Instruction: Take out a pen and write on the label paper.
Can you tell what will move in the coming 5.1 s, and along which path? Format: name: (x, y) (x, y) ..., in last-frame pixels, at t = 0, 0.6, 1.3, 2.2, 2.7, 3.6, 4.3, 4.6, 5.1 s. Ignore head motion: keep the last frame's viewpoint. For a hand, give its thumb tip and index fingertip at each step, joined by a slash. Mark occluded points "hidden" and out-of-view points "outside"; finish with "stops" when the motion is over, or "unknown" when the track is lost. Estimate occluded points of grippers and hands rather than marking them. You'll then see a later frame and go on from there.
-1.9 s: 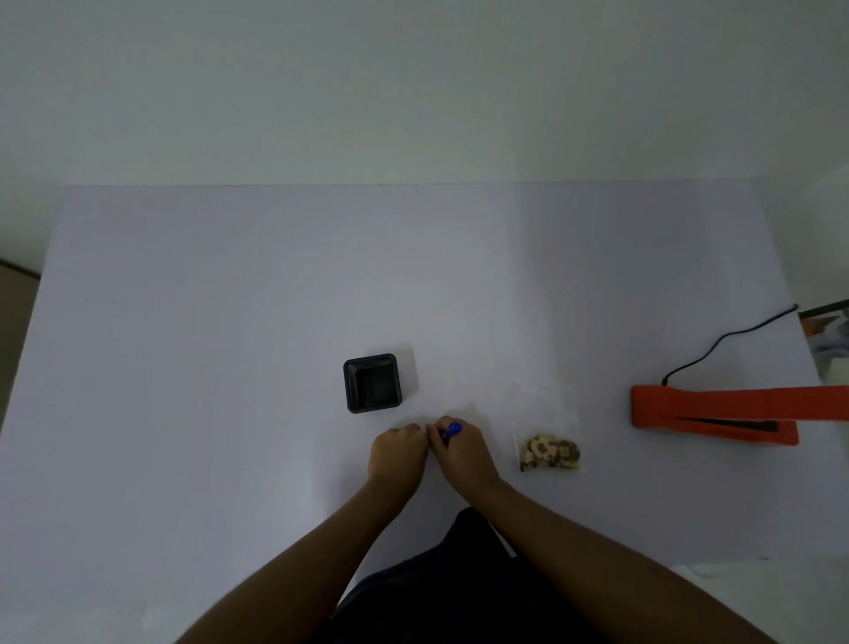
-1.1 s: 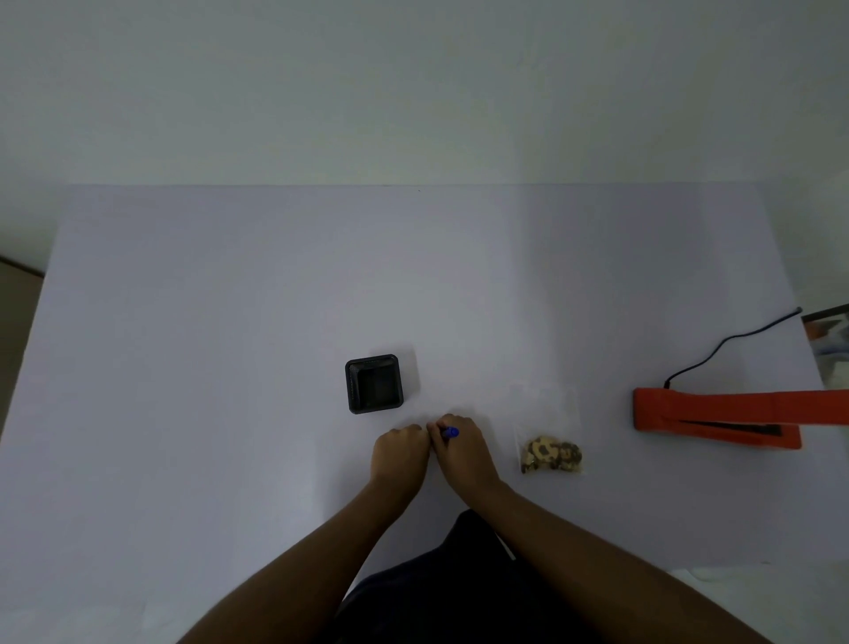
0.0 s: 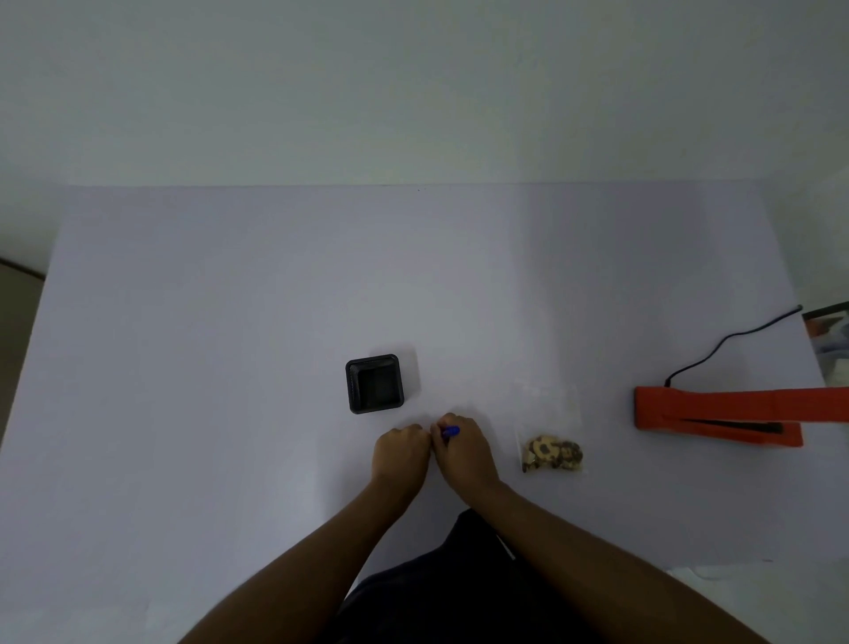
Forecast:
blue marker pen: (448, 432) (445, 431) (447, 434) (449, 435) (450, 435) (455, 440) (472, 442) (466, 453) (475, 454)
small blue pen cap: hidden hidden hidden hidden hidden hidden (387, 546) (387, 546) (426, 542)
left hand: (411, 444)/(415, 449) (414, 442)/(417, 448) (414, 443)/(418, 450) (413, 444)/(418, 450) (416, 443)/(419, 449) (406, 450)/(397, 428) (400, 494)/(378, 446) (414, 499)/(391, 466) (434, 505)/(431, 496)

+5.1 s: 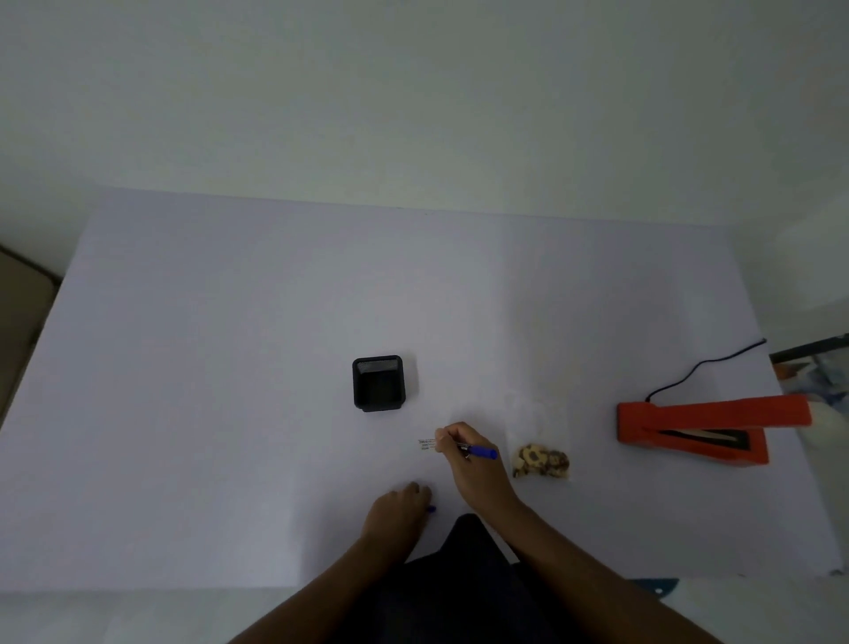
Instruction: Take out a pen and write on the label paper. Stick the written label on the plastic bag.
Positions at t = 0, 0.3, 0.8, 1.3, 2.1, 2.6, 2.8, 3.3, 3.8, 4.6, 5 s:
blue marker pen: (471, 450) (497, 423) (516, 396) (519, 382) (530, 330) (411, 340) (361, 367) (373, 353) (393, 271) stops
small blue pen cap: (430, 509) (439, 425) (435, 368) (429, 356) (471, 351) (395, 338) (382, 335) (363, 332) (382, 249) stops
black mesh pen holder: (379, 382) (379, 382) (379, 382) (379, 382) (379, 382) (379, 382) (379, 382) (388, 357) (401, 278) stops
left hand: (427, 504)/(424, 497) (434, 437)/(430, 445) (416, 368)/(426, 361) (407, 353)/(420, 351) (444, 349)/(459, 399) (357, 339)/(363, 360) (332, 351)/(323, 368) (371, 344)/(353, 341) (389, 277)/(380, 274) (449, 454)/(438, 434) (449, 452)/(439, 439)
right hand: (441, 433)/(440, 450) (485, 397)/(454, 412) (496, 354)/(455, 369) (496, 339)/(452, 353) (485, 303)/(462, 357) (425, 335)/(409, 367) (427, 365)/(421, 386) (405, 368)/(405, 383) (427, 295)/(416, 301) (479, 454)/(469, 441) (462, 458)/(454, 447)

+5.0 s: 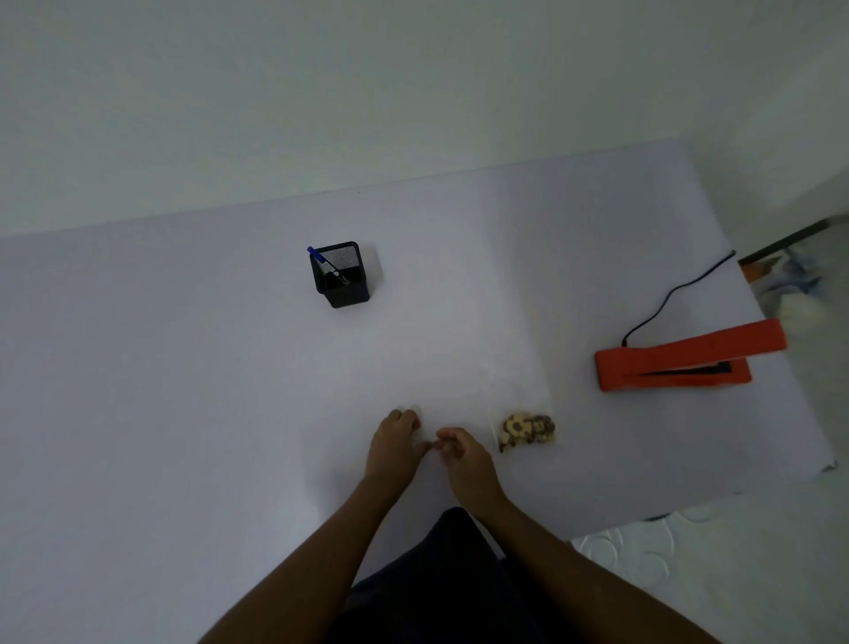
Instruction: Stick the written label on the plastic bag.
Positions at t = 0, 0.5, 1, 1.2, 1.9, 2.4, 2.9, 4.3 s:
small white written label: (424, 438) (423, 437) (424, 436) (422, 436) (414, 434) (416, 424) (503, 403) (512, 394)
left hand: (431, 442)/(418, 432) (415, 431)/(415, 434) (417, 428)/(412, 434) (416, 428)/(413, 435) (406, 423)/(411, 433) (400, 414)/(411, 416) (476, 403)/(474, 407) (505, 392)/(493, 397)
right hand: (446, 445)/(436, 435) (442, 447)/(431, 430) (446, 445)/(437, 426) (440, 445)/(432, 426) (440, 445)/(427, 424) (419, 444)/(432, 411) (515, 400)/(511, 409) (517, 392)/(525, 408)

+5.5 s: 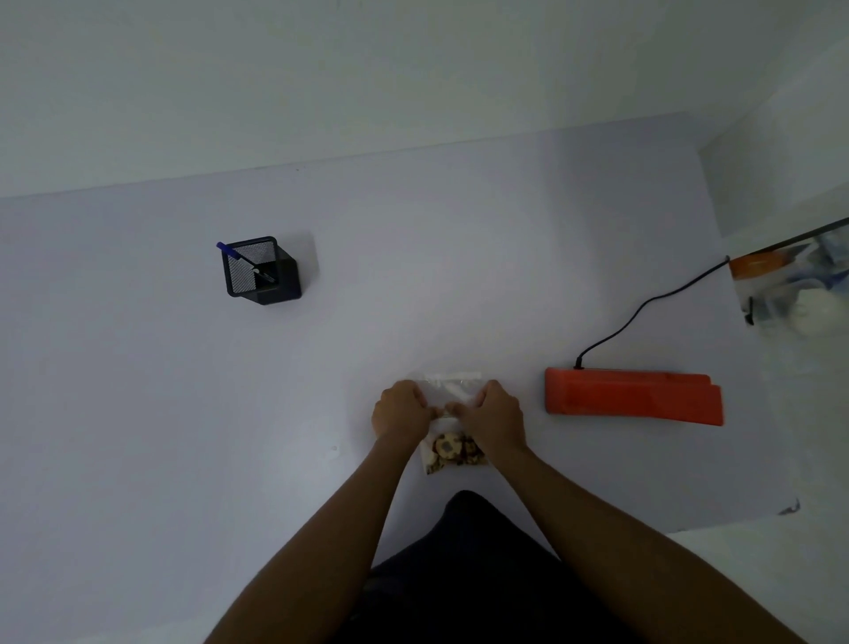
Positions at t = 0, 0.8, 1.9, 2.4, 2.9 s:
small white written label: (447, 405) (444, 405) (415, 255) stops
clear plastic bag of biscuits: (452, 433) (452, 430) (421, 277) stops
orange heat sealer: (633, 396) (633, 396) (633, 396) (642, 394) (619, 310)
left hand: (441, 408)/(424, 408) (436, 429)/(422, 456) (458, 345)/(444, 342) (606, 386)/(571, 393) (619, 308)/(561, 321)
right hand: (444, 403)/(476, 407) (480, 428)/(481, 435) (477, 391)/(480, 367) (674, 455)/(712, 435) (665, 354)/(696, 309)

